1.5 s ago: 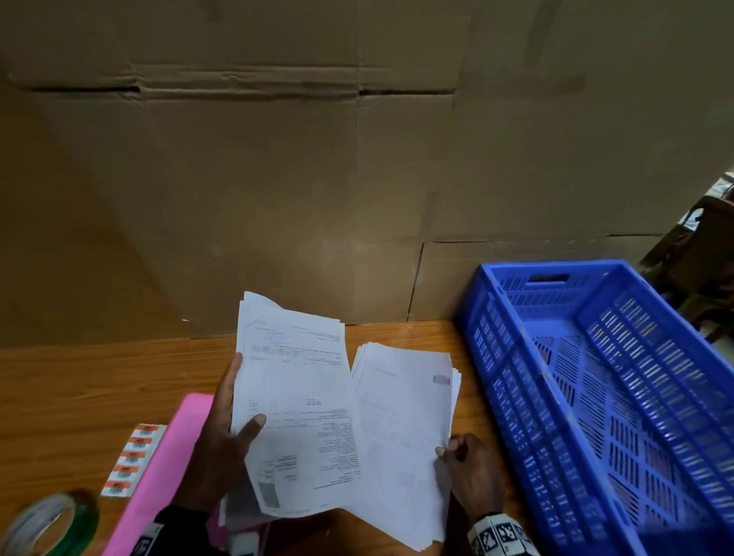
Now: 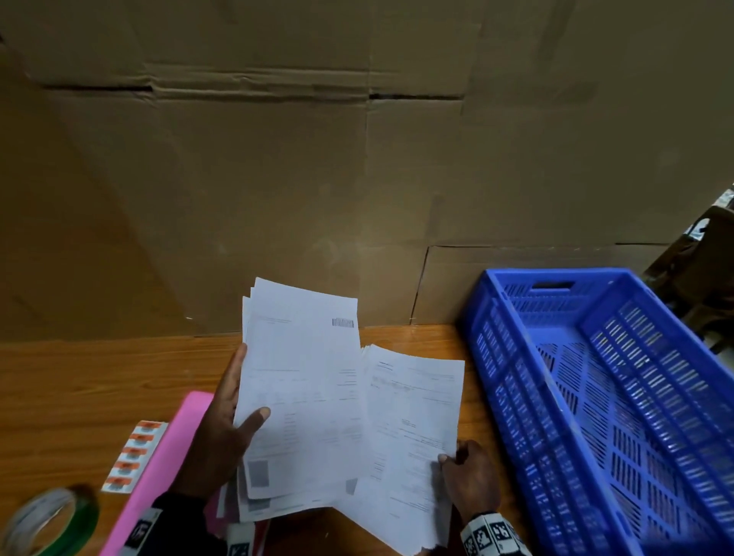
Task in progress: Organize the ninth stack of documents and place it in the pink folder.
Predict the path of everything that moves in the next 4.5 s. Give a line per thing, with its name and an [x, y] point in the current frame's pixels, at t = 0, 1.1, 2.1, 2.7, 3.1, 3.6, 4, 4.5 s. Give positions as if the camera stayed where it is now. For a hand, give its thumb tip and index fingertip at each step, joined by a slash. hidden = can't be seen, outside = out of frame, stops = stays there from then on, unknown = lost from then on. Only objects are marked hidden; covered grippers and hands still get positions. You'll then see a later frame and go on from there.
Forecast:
stack of printed documents: [298, 407] [315, 414] [282, 417] [296, 412] [320, 424] [288, 419] [295, 423] [304, 423]
invoice sheet with QR code: [411, 447] [327, 390] [291, 396] [299, 388] hidden hidden hidden hidden
sheet with QR code and barcode: hidden [414, 441] [414, 441] [433, 366] [335, 433] [290, 424] [297, 427] [306, 425]
sheet with long printed table: hidden hidden hidden hidden [436, 393] [410, 446] [420, 444] [456, 386]
left hand: [275, 410]/[247, 345] [289, 411]/[287, 385] [261, 423]/[236, 361] [275, 405]/[296, 387] [296, 427]/[300, 404] [257, 425]/[242, 360] [254, 425]/[271, 390] [266, 408]/[283, 387]
right hand: [440, 455]/[451, 458] [417, 425]/[429, 428] [459, 438]/[469, 442] [490, 382]/[492, 376] [389, 423]/[396, 418] [432, 455]/[450, 456] [453, 447]/[474, 448] [522, 398]/[522, 400]

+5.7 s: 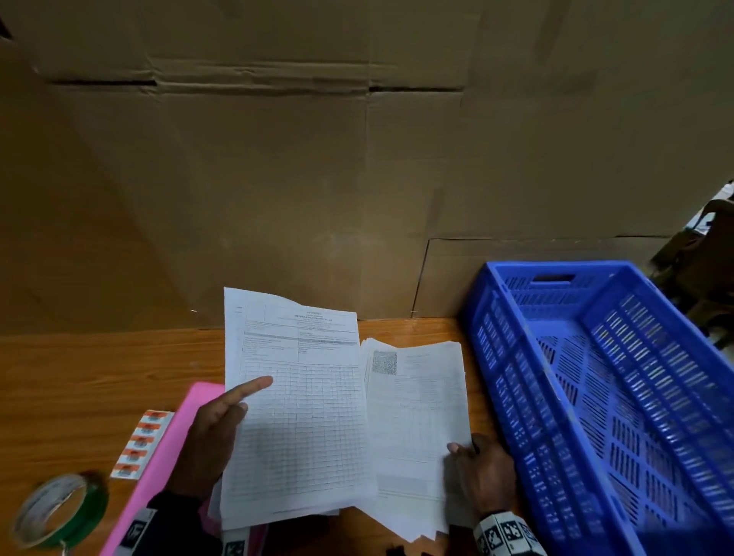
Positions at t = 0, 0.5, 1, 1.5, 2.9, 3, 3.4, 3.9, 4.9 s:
stack of printed documents: [295, 410] [295, 411] [294, 408] [295, 408] [300, 408] [286, 408] [310, 408] [291, 405] [324, 410]
printed form with QR code: [419, 430] [431, 424] [400, 360] [301, 405] [302, 406] [285, 405] hidden hidden hidden
printed form with grey band: hidden hidden hidden [415, 435] [421, 349] [384, 366] [316, 408] [292, 405] hidden
landscape invoice with QR code: hidden hidden hidden hidden [427, 492] [427, 492] [427, 492] [409, 423] [333, 406]
left hand: [246, 405]/[271, 382] [265, 404]/[278, 382] [274, 383]/[304, 377] [266, 403]/[255, 371] [274, 396]/[290, 374] [285, 387]/[298, 375] [277, 407]/[284, 393] [266, 400]/[240, 351] [296, 409]/[290, 383]
right hand: [448, 448]/[460, 455] [461, 437]/[474, 434] [445, 385]/[445, 367] [429, 451]/[474, 427] [480, 383]/[479, 389] [445, 387]/[443, 393] [420, 421]/[432, 427] [450, 440]/[462, 449] [387, 419]/[395, 427]

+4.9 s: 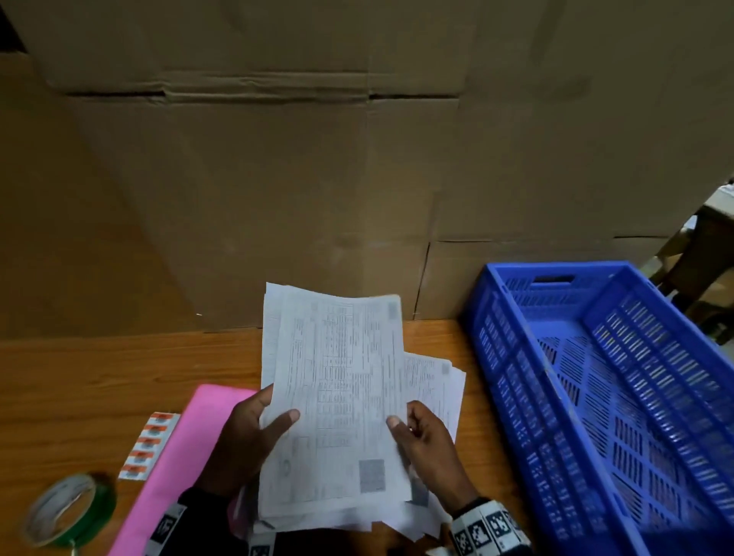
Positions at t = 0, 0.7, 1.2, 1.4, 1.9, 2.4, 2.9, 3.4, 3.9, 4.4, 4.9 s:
stack of printed documents: [328, 409] [295, 406] [299, 401] [298, 403] [310, 407] [291, 411] [302, 411] [323, 416] [282, 414] [289, 415] [280, 409]
landscape invoice with QR code: [337, 404] [297, 402] [300, 399] [298, 399] hidden hidden hidden hidden hidden hidden hidden
landscape invoice with QR code: [429, 384] [413, 420] [443, 370] [418, 359] [313, 406] [295, 411] [304, 410] hidden hidden hidden hidden
invoice sheet with logos: hidden hidden [398, 491] [398, 491] [398, 491] [403, 433] [464, 354] [339, 417] [290, 415] [292, 419] [277, 413]
invoice sheet with logos: hidden hidden hidden hidden hidden hidden [397, 479] [397, 479] [400, 429] [428, 406] [368, 395]
sheet with large QR code: hidden hidden hidden hidden hidden hidden hidden hidden hidden [394, 501] [398, 461]
left hand: [301, 409]/[294, 383] [269, 404]/[236, 346] [264, 403]/[278, 378] [272, 397]/[284, 374] [285, 404]/[280, 385] [270, 414]/[255, 374] [273, 408]/[286, 385] [298, 403]/[299, 391] [244, 408]/[248, 384] [253, 410]/[264, 382] [276, 387]/[292, 384]
right hand: [390, 418]/[398, 427] [446, 447]/[452, 451] [491, 396]/[492, 407] [467, 387]/[471, 395] [406, 429]/[425, 428] [438, 451]/[447, 451] [519, 377]/[515, 371] [396, 411]/[397, 405] [411, 451]/[444, 428] [471, 416]/[470, 404] [421, 396]/[414, 387]

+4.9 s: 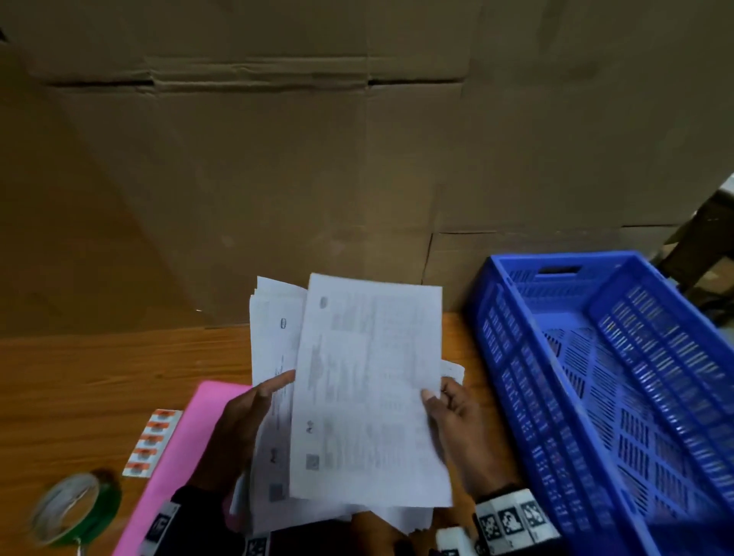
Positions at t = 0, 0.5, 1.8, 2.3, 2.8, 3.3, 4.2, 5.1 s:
stack of printed documents: [281, 407] [287, 413] [331, 416] [292, 416] [278, 419] [272, 424] [322, 422] [350, 461]
invoice sheet with logos: [370, 392] [299, 408] hidden hidden hidden hidden hidden hidden
sheet with large QR code: [401, 456] [404, 425] [344, 409] [297, 416] [282, 418] [276, 423] hidden hidden
sheet with faint printed table: hidden hidden [435, 382] [410, 425] [394, 430] [396, 432] [365, 414] hidden
left hand: [277, 385]/[293, 381] [262, 412]/[264, 392] [301, 406]/[289, 373] [255, 411]/[254, 357] [245, 413]/[263, 388] [238, 421]/[256, 394] [294, 404]/[297, 389] [297, 490]/[297, 474]
right hand: [424, 392]/[418, 382] [413, 448]/[449, 430] [390, 413]/[391, 407] [419, 442]/[445, 426] [430, 440]/[439, 442] [431, 440]/[446, 444] [407, 416]/[431, 438] [398, 510]/[404, 489]

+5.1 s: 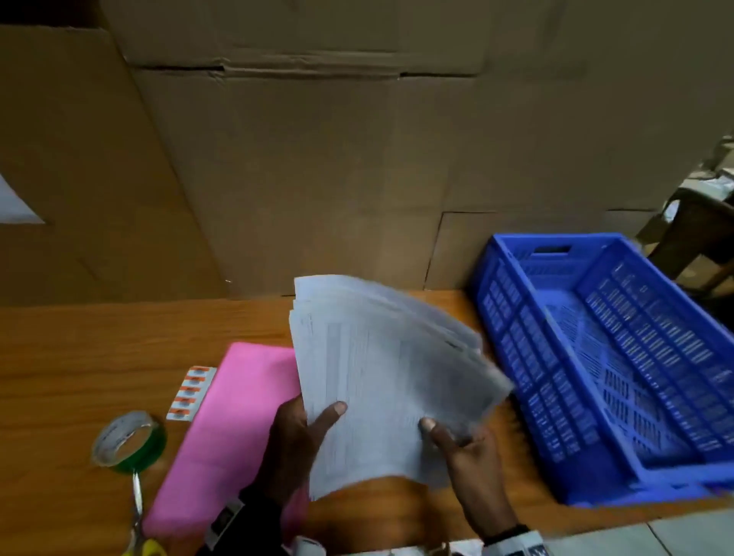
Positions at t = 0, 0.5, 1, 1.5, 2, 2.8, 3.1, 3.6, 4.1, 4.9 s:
stack of printed documents: [384, 384] [418, 433] [427, 429] [437, 475] [428, 484] [423, 474] [419, 468] [413, 475] [416, 445] [421, 453]
left hand: [342, 404]/[342, 391] [387, 469]/[363, 429] [401, 453]/[362, 420] [409, 484]/[381, 417] [396, 467]/[373, 434] [391, 485]/[363, 443] [394, 487]/[363, 438] [379, 482]/[357, 441] [374, 447]/[360, 435] [369, 456]/[365, 439]
right hand: [424, 423]/[428, 408] [461, 476]/[467, 457] [468, 464]/[474, 444] [475, 492]/[477, 437] [463, 493]/[477, 462] [453, 487]/[463, 455] [452, 478]/[455, 456] [455, 481]/[459, 461] [456, 453]/[453, 440] [459, 462]/[460, 447]

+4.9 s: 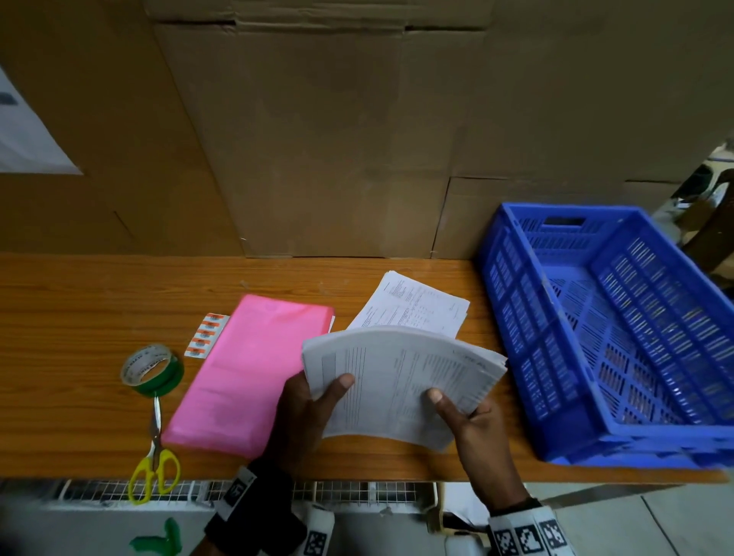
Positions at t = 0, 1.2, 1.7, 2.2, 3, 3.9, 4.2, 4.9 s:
stack of printed documents: [397, 384] [389, 399] [417, 413] [357, 404] [343, 361] [335, 381] [331, 383] [314, 371]
pink folder: [249, 373] [249, 373] [248, 371] [241, 354] [241, 361] [244, 359] [241, 355] [228, 356]
left hand: [348, 381]/[347, 367] [337, 393]/[344, 382] [285, 406]/[286, 372] [252, 385]/[271, 376] [270, 430]/[296, 398] [277, 427]/[290, 394] [271, 428]/[288, 394] [286, 390]/[300, 360]
right hand: [433, 397]/[434, 383] [419, 408]/[420, 396] [451, 419]/[451, 406] [385, 399]/[378, 397] [370, 365]/[371, 367] [343, 386]/[339, 384] [334, 400]/[331, 390] [314, 366]/[311, 361]

